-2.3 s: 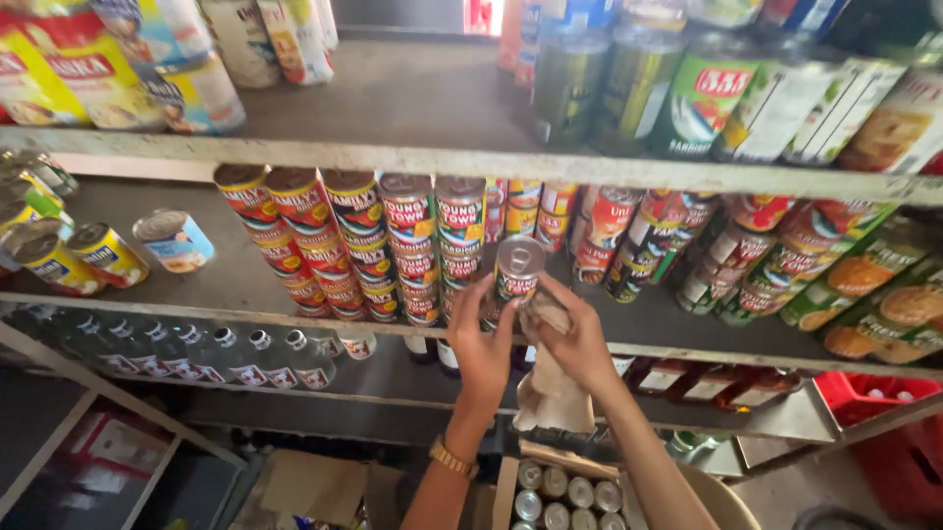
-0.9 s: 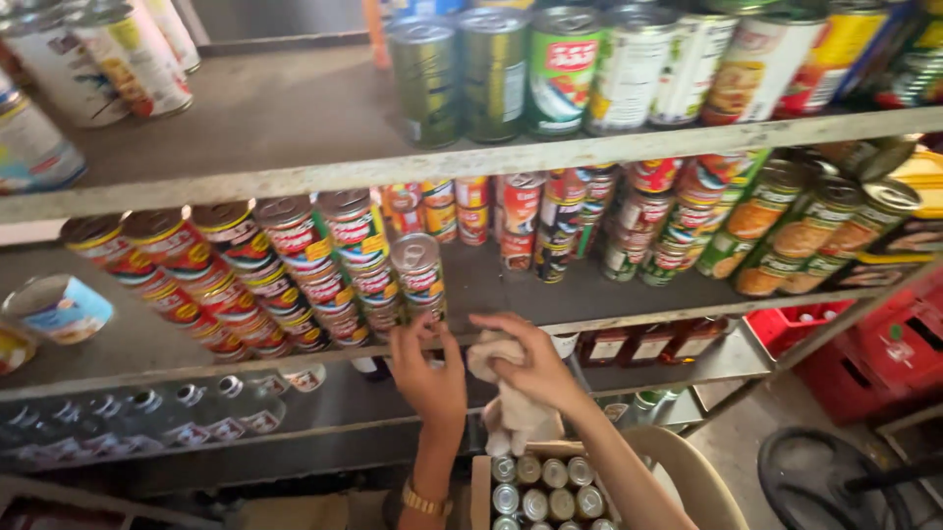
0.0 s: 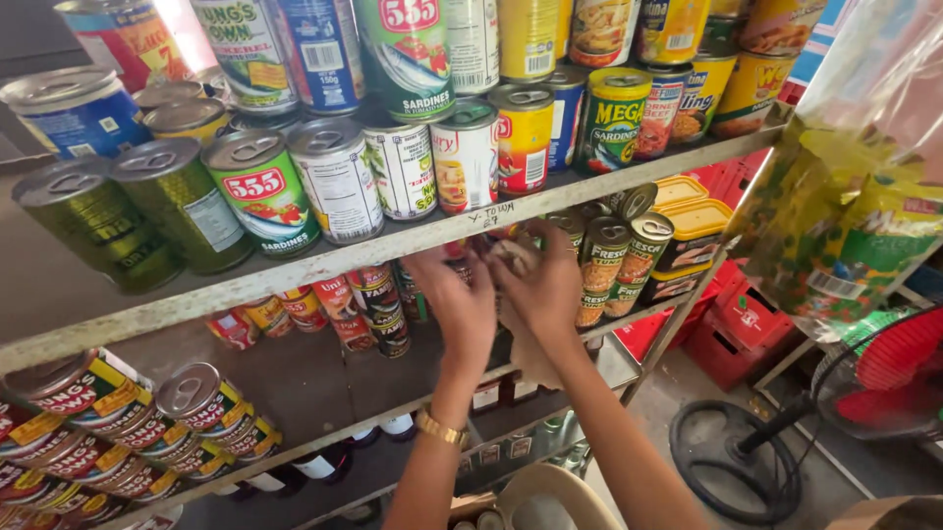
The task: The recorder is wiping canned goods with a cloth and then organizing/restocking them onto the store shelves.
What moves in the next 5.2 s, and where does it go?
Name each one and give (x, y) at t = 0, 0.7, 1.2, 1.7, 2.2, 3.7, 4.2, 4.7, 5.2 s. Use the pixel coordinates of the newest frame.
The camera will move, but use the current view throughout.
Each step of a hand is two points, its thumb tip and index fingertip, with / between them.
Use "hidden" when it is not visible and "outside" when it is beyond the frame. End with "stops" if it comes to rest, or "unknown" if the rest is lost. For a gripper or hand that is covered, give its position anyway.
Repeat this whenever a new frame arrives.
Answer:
beige wiping cloth: (528, 327) (508, 320) (509, 336) (474, 427) (512, 421) outside outside outside outside
red Family's sardine can: (457, 258) (454, 257) (453, 268) (399, 363) (388, 373) stops
red Family's sardine can: (508, 238) (501, 236) (509, 255) (438, 348) (431, 360) stops
green Young's Town sardine can: (495, 276) (495, 276) (495, 276) (495, 276) (495, 276) (433, 491) outside outside outside
left hand: (471, 254)/(429, 233) (471, 253)/(428, 228) (471, 281)/(423, 251) (418, 379)/(383, 360) (450, 378)/(433, 354) (471, 491)/(444, 468) outside outside outside
right hand: (496, 257)/(534, 220) (482, 257)/(525, 223) (487, 284)/(518, 245) (429, 382)/(452, 346) (485, 346)/(497, 321) (539, 523)/(526, 466) outside outside outside

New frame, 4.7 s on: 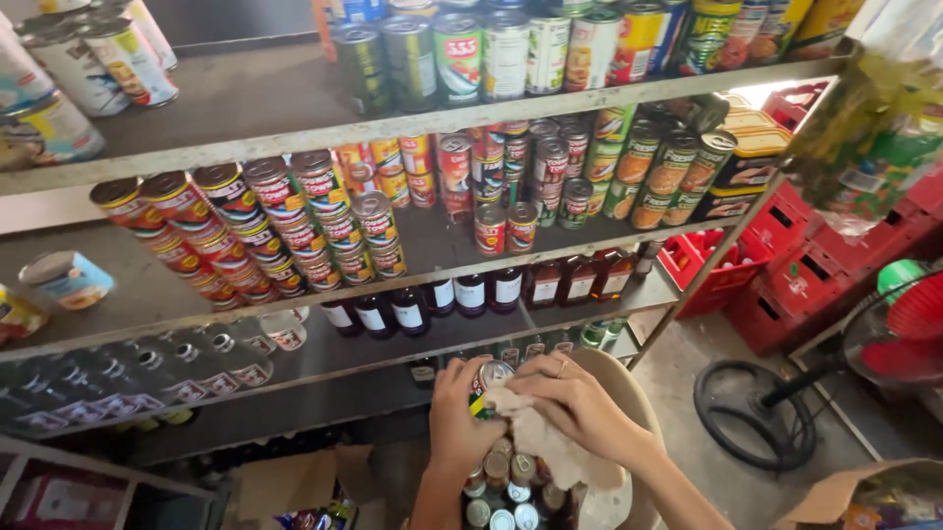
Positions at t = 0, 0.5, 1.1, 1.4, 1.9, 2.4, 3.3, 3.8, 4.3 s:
beige wiping cloth: (548, 434) (548, 439) (570, 459) (561, 445) (542, 432) (547, 417) (527, 378) (523, 376) (570, 396)
green Young's Town sardine can: (491, 389) (483, 397) (500, 400) (504, 404) (501, 410) (492, 384) (494, 379) (494, 385) (488, 385)
left hand: (505, 415)/(488, 361) (501, 418)/(476, 366) (522, 423)/(496, 367) (524, 429)/(498, 375) (512, 421)/(497, 371) (462, 355)/(486, 349) (459, 356)/(498, 355) (458, 360)/(500, 360) (463, 369)/(474, 358)
right hand: (532, 403)/(514, 389) (538, 411)/(514, 396) (555, 420)/(522, 396) (562, 415)/(531, 396) (542, 407)/(516, 383) (550, 388)/(539, 358) (533, 398)/(515, 373) (528, 403)/(510, 380) (594, 363)/(596, 336)

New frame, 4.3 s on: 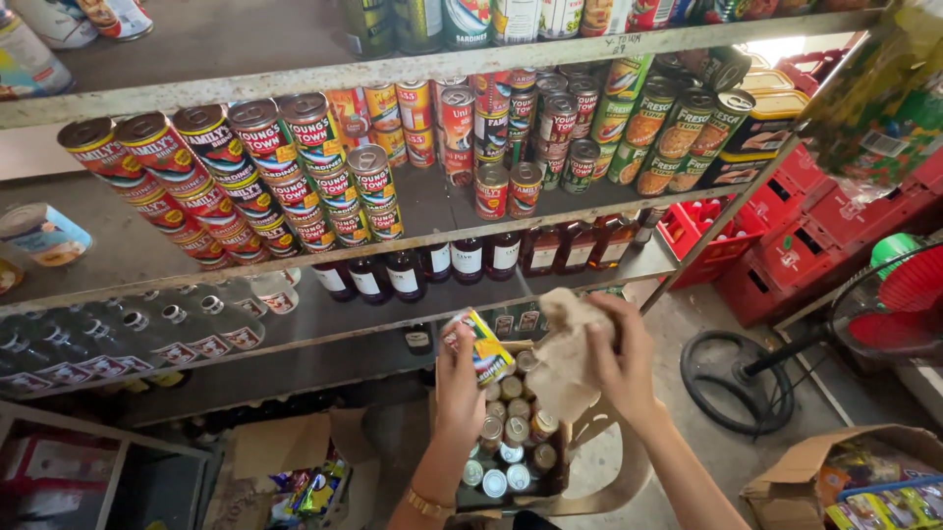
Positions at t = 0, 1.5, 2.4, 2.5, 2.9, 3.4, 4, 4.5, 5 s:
beige wiping cloth: (567, 358) (528, 328) (531, 361) (528, 371) (536, 378) (525, 374) (492, 368) (502, 378) (516, 370)
green Young's Town sardine can: (482, 347) (508, 362) (509, 351) (511, 345) (518, 362) (507, 363) (479, 371) (490, 340) (505, 375)
left hand: (457, 331)/(467, 320) (480, 337)/(514, 343) (495, 335)/(501, 329) (493, 333)/(500, 332) (492, 342)/(513, 337) (535, 377)/(511, 332) (470, 353)/(489, 339) (465, 349)/(491, 345) (544, 391)/(521, 342)
right hand: (593, 324)/(596, 297) (541, 325)/(527, 299) (533, 343)/(539, 307) (517, 353)/(532, 307) (566, 313)/(524, 316) (515, 336)/(509, 313) (498, 357)/(512, 337) (501, 382)/(505, 367) (529, 382)/(522, 368)

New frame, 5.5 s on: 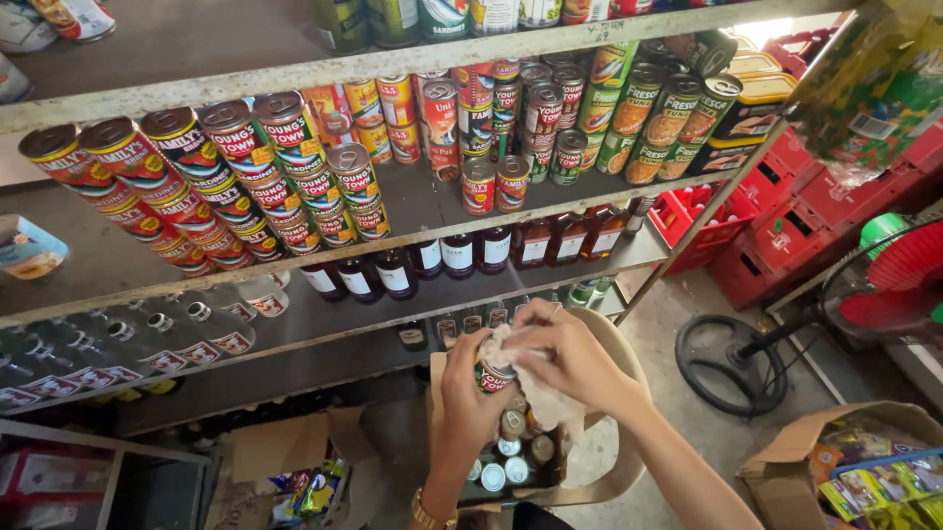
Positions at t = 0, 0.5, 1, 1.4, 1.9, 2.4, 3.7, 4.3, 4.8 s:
beige wiping cloth: (542, 390) (531, 372) (568, 364) (552, 364) (519, 370) (515, 357) (496, 329) (458, 295) (410, 224)
green Young's Town sardine can: (495, 367) (492, 363) (497, 364) (481, 360) (475, 352) (469, 354) (422, 304) (401, 212) (350, 123)
left hand: (517, 376)/(495, 332) (517, 377)/(487, 336) (523, 376)/(488, 338) (460, 328)/(484, 328) (442, 330)/(469, 325) (437, 333)/(473, 327) (406, 289)/(430, 279) (429, 234)/(376, 195) (362, 161)/(331, 134)
right hand: (514, 367)/(505, 354) (520, 358)/(512, 345) (527, 356)/(521, 348) (549, 316)/(541, 305) (527, 376)/(498, 350) (516, 367)/(489, 351) (484, 292)/(462, 281) (427, 271)/(424, 226) (400, 193)/(384, 127)

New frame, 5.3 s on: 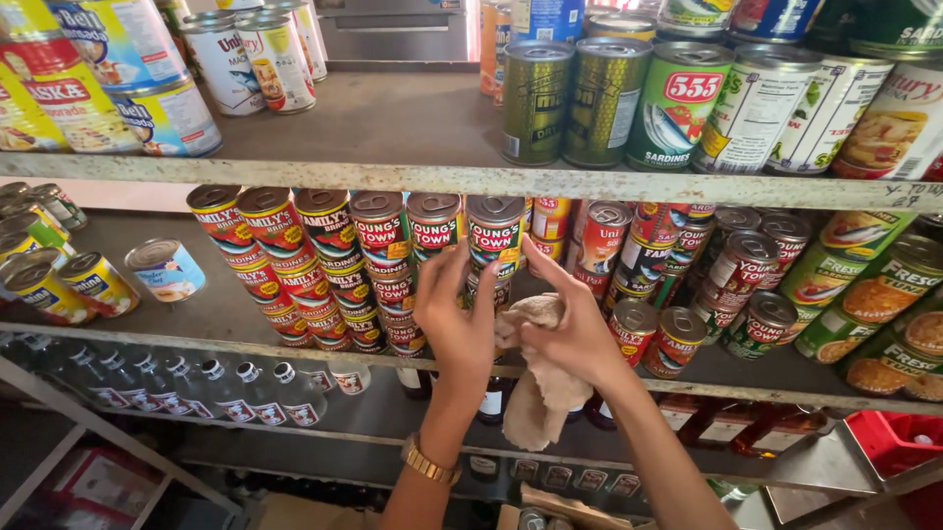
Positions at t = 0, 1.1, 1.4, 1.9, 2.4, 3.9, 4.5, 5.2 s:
beige wiping cloth: (539, 375) (540, 390) outside hidden hidden hidden hidden hidden
stack of red Family's sardine cans: (252, 271) (252, 271) (252, 271) (252, 271) (252, 271) (252, 246) (264, 224) (288, 213)
left hand: (492, 266)/(467, 241) (489, 324)/(473, 306) (539, 529)/(542, 524) outside (403, 433)/(407, 420) (307, 303)/(279, 275) (313, 270)/(290, 254) (321, 246)/(302, 233)
right hand: (526, 330)/(525, 237) (534, 352)/(545, 297) (558, 511)/(563, 502) outside (434, 433)/(433, 418) (318, 333)/(324, 305) (300, 284)/(297, 274) (298, 258)/(314, 244)

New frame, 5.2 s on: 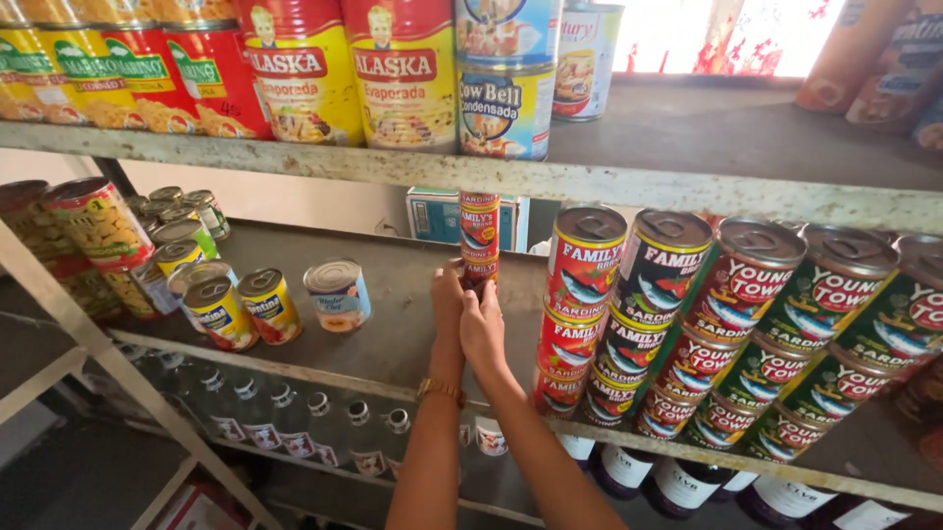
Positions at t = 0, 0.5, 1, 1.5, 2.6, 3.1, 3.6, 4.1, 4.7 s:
stack of red Family's sardine cans: (575, 324) (575, 324) (573, 311) (531, 288) (461, 225) (466, 229) (475, 254) stops
stack of black Family's sardine cans: (638, 331) (638, 331) (638, 331) (638, 331) (638, 331) (638, 331) (638, 331) (631, 315) (559, 277)
left hand: (483, 276)/(464, 259) (522, 387)/(504, 357) (572, 394)/(537, 351) (534, 367)/(505, 333) (470, 291)/(450, 265) (473, 291)/(453, 266) (607, 404)/(571, 354) (619, 399)/(587, 352) (554, 350)/(531, 310)
right hand: (471, 290)/(482, 273) (548, 463)/(542, 406) (563, 456)/(577, 397) (539, 416)/(541, 364) (477, 320)/(477, 289) (480, 318)/(483, 288) (644, 470)/(637, 403) (626, 460)/(625, 402) (566, 391)/(565, 345)

